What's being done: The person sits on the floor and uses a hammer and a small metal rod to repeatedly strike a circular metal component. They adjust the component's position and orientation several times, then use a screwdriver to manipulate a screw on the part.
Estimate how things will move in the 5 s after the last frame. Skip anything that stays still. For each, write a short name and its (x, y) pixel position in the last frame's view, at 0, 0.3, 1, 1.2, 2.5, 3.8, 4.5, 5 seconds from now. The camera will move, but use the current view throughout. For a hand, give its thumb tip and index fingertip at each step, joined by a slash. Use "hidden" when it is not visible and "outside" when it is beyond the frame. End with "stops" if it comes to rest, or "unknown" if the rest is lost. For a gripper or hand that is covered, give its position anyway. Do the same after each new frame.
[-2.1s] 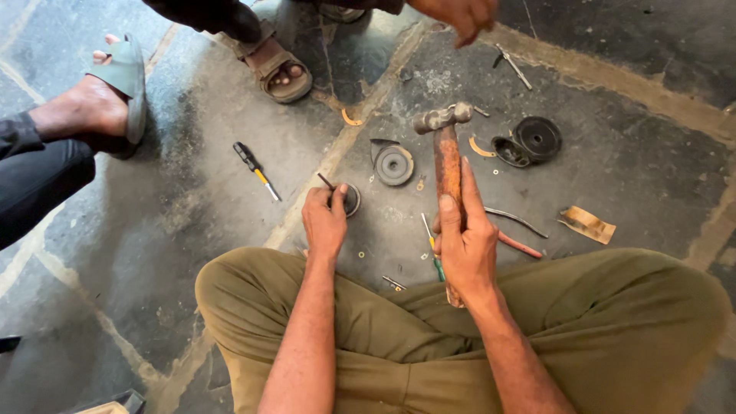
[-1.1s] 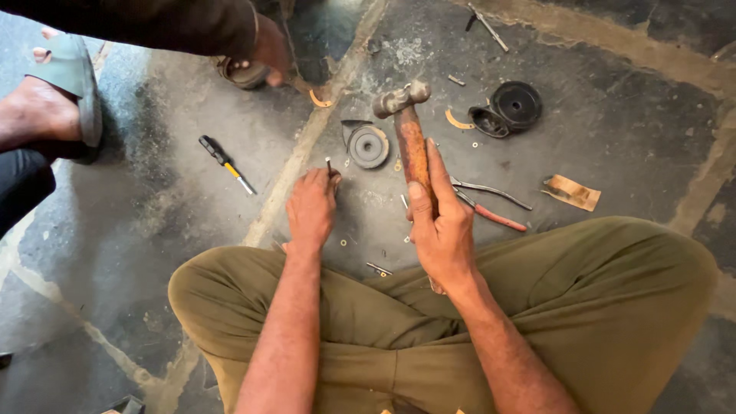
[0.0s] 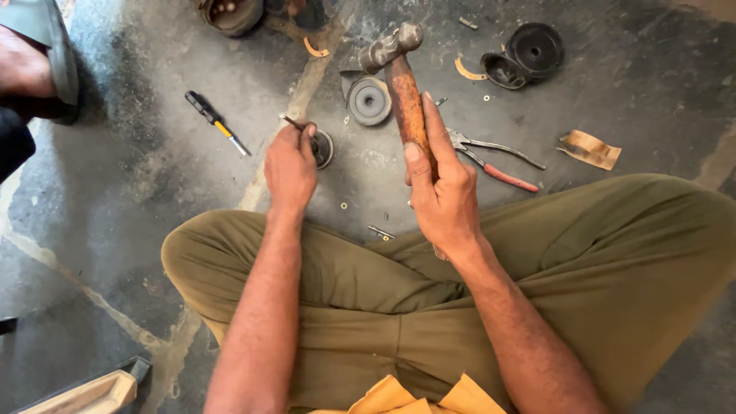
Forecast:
wooden-handled ball-peen hammer: (411, 115) (409, 114) (402, 119) (400, 125) (374, 140) (351, 142) (322, 158) (327, 148)
small metal rod: (297, 125) (309, 119) (324, 127) (324, 127) (305, 126) (310, 125) (300, 124) (293, 123)
circular metal component: (316, 148) (316, 148) hidden hidden (304, 134) (313, 134) (305, 132) (300, 131)
left hand: (310, 128)/(309, 126) (323, 128)/(319, 125) (333, 135)/(327, 131) (330, 137)/(324, 132) (329, 136)/(324, 133) (323, 134)/(320, 130) (315, 131)/(311, 128) (310, 135)/(308, 131)
right hand: (410, 147)/(430, 96) (408, 147)/(428, 95) (402, 148)/(420, 99) (401, 150)/(418, 103) (381, 168)/(392, 118) (359, 172)/(365, 119) (336, 185)/(336, 132) (340, 176)/(344, 123)

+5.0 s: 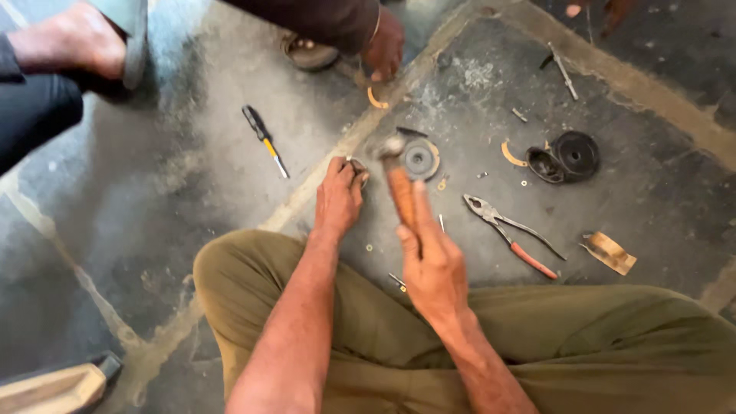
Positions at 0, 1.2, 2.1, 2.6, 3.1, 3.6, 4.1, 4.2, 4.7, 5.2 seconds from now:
wooden-handled ball-peen hammer: (404, 202) (385, 204) (449, 207) (438, 202) (390, 203) (439, 196) (472, 193) (468, 194) (466, 189) (458, 196)
small metal rod: (351, 164) (352, 170) (349, 170) (359, 170) (356, 170) (359, 165) (354, 168) (356, 171) (363, 171) (367, 173)
right hand: (406, 228)/(427, 186) (385, 229)/(401, 183) (444, 227)/(470, 187) (433, 226)/(459, 186) (392, 225)/(403, 182) (429, 214)/(443, 179) (462, 207)/(479, 173) (460, 206)/(477, 171) (458, 205)/(479, 170) (450, 209)/(470, 174)

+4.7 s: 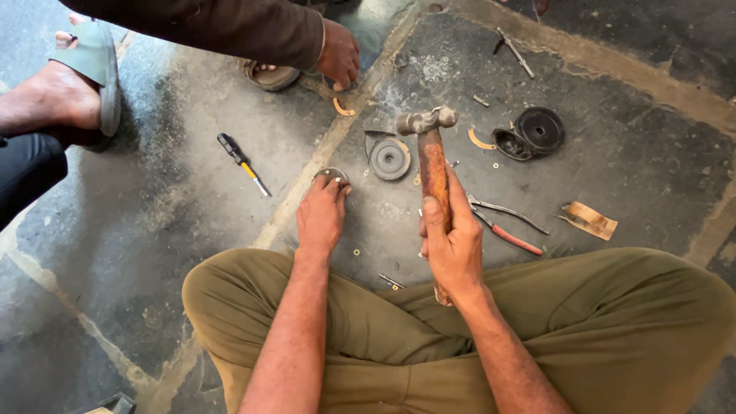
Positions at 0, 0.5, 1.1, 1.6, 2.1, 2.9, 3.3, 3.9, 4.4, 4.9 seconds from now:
wooden-handled ball-peen hammer: (434, 184) (428, 192) (388, 208) (360, 210) (357, 209) (443, 181) (426, 186) (428, 182) (428, 182) (423, 184)
small metal rod: (338, 182) (342, 183) (338, 178) hidden hidden (320, 177) (323, 178) (320, 175) (319, 163) (341, 167)
left hand: (347, 189)/(344, 185) (351, 187)/(344, 183) (347, 187)/(343, 184) (343, 188)/(342, 183) (340, 188)/(335, 174) (329, 179)/(327, 175) (335, 179)/(332, 178) (333, 177)/(331, 175) (332, 168)/(329, 167) (348, 175)/(340, 173)
right hand: (428, 201)/(444, 164) (421, 206)/(436, 169) (387, 227)/(403, 181) (364, 231)/(370, 185) (363, 235)/(370, 189) (437, 198)/(461, 157) (420, 204)/(442, 163) (424, 199)/(445, 158) (424, 201)/(445, 161) (420, 206)/(438, 165)

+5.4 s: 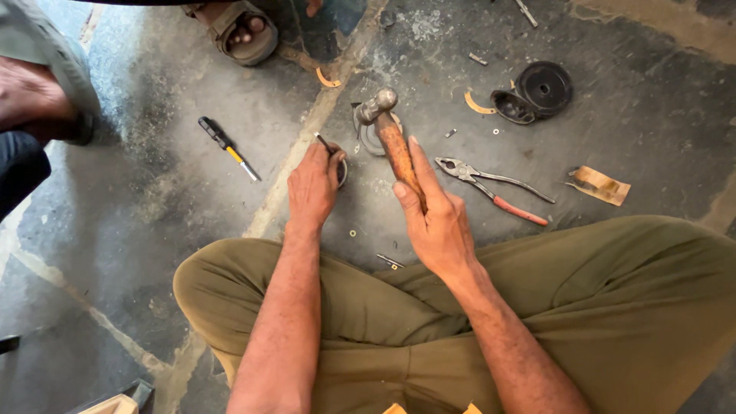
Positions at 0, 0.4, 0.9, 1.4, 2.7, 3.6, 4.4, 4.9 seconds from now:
wooden-handled ball-peen hammer: (400, 162) (402, 159) (368, 187) (366, 188) (341, 178) (387, 165) (327, 200) (344, 179)
small metal rod: (325, 145) (330, 151) (337, 160) hidden (310, 156) (324, 156) (313, 160) (305, 162)
left hand: (341, 153)/(336, 151) (344, 159)/(338, 156) (343, 164)/(337, 162) (339, 162)/(336, 157) (325, 165)/(319, 166) (336, 166)/(331, 163) (332, 169)/(330, 166) (321, 169)/(321, 167)
right hand: (399, 186)/(417, 140) (398, 183)/(418, 137) (373, 212)/(380, 164) (373, 213)/(380, 163) (346, 206)/(354, 155) (385, 192)/(405, 143) (335, 222)/(335, 170) (348, 209)/(359, 157)

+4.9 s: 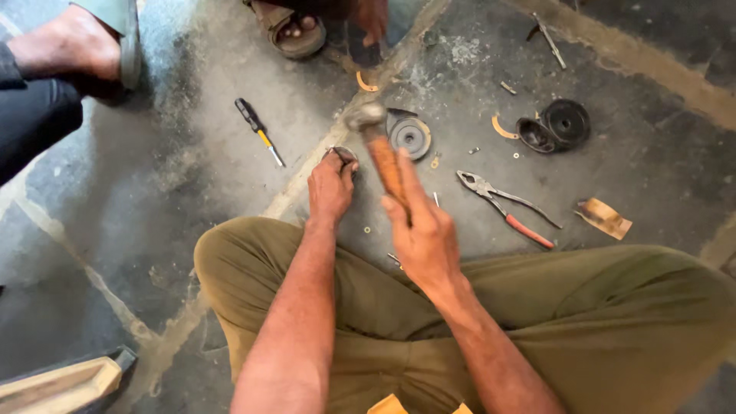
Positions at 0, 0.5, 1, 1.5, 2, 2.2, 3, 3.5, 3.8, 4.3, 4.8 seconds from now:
wooden-handled ball-peen hammer: (389, 173) (464, 154) (468, 154) (461, 156) (439, 168) (392, 185) (458, 163) (463, 159) (475, 168) stops
small metal rod: (338, 156) (340, 150) (350, 153) (353, 156) (358, 156) (358, 155) (358, 150) (352, 145) (347, 123) (372, 141) (365, 150)
left hand: (352, 166)/(351, 164) (354, 153)/(352, 150) (364, 159)/(361, 157) (368, 163)/(361, 161) (366, 165)/(363, 161) (364, 166)/(362, 162) (363, 161)/(359, 157) (350, 164)/(346, 160) (354, 147)/(351, 141) (377, 152)/(371, 147) (373, 160)/(368, 157)
right hand: (386, 201)/(407, 154) (455, 181)/(486, 140) (456, 178)/(489, 137) (452, 182)/(483, 141) (430, 192)/(459, 154) (393, 208)/(404, 163) (451, 183)/(480, 138) (457, 178)/(482, 138) (470, 168)/(485, 143) (470, 167)/(477, 145) (469, 167)/(485, 142)

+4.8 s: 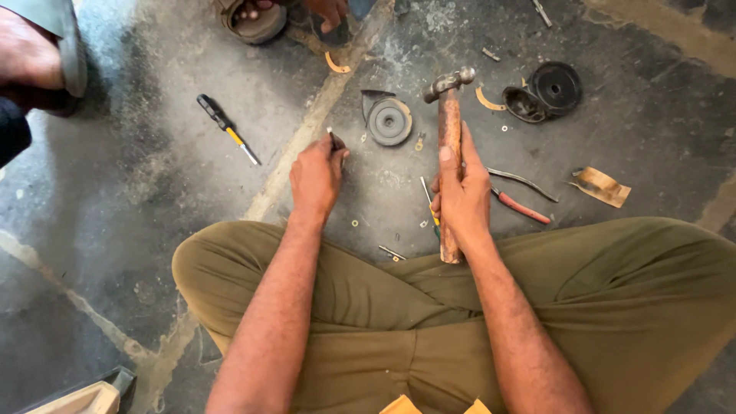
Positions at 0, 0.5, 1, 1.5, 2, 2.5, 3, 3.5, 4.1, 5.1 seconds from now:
wooden-handled ball-peen hammer: (450, 149) (370, 174) (361, 187) (421, 154) (476, 147) (461, 135) (447, 149) stops
small metal rod: (333, 140) (339, 153) (337, 139) (335, 124) (332, 139) (323, 112) (413, 175) (429, 154) (425, 164) (397, 173)
circular metal component: (327, 166) (327, 166) (327, 166) (327, 166) (327, 166) (327, 166) (327, 166) (372, 182) (395, 186) (388, 182)
left hand: (344, 150)/(338, 147) (350, 157)/(342, 155) (341, 159)/(336, 154) (338, 148)/(331, 144) (326, 156)/(320, 166) (341, 139)/(343, 133) (398, 189)/(398, 169) (387, 202)/(368, 162) (403, 213)/(375, 169) (397, 197)/(384, 166)
right hand: (443, 150)/(459, 119) (377, 202)/(383, 150) (367, 208)/(370, 157) (421, 178)/(439, 131) (460, 146)/(495, 119) (450, 169)/(478, 124) (409, 167)/(411, 162) (428, 146)/(429, 143) (432, 149)/(434, 157) (394, 172)/(403, 174)

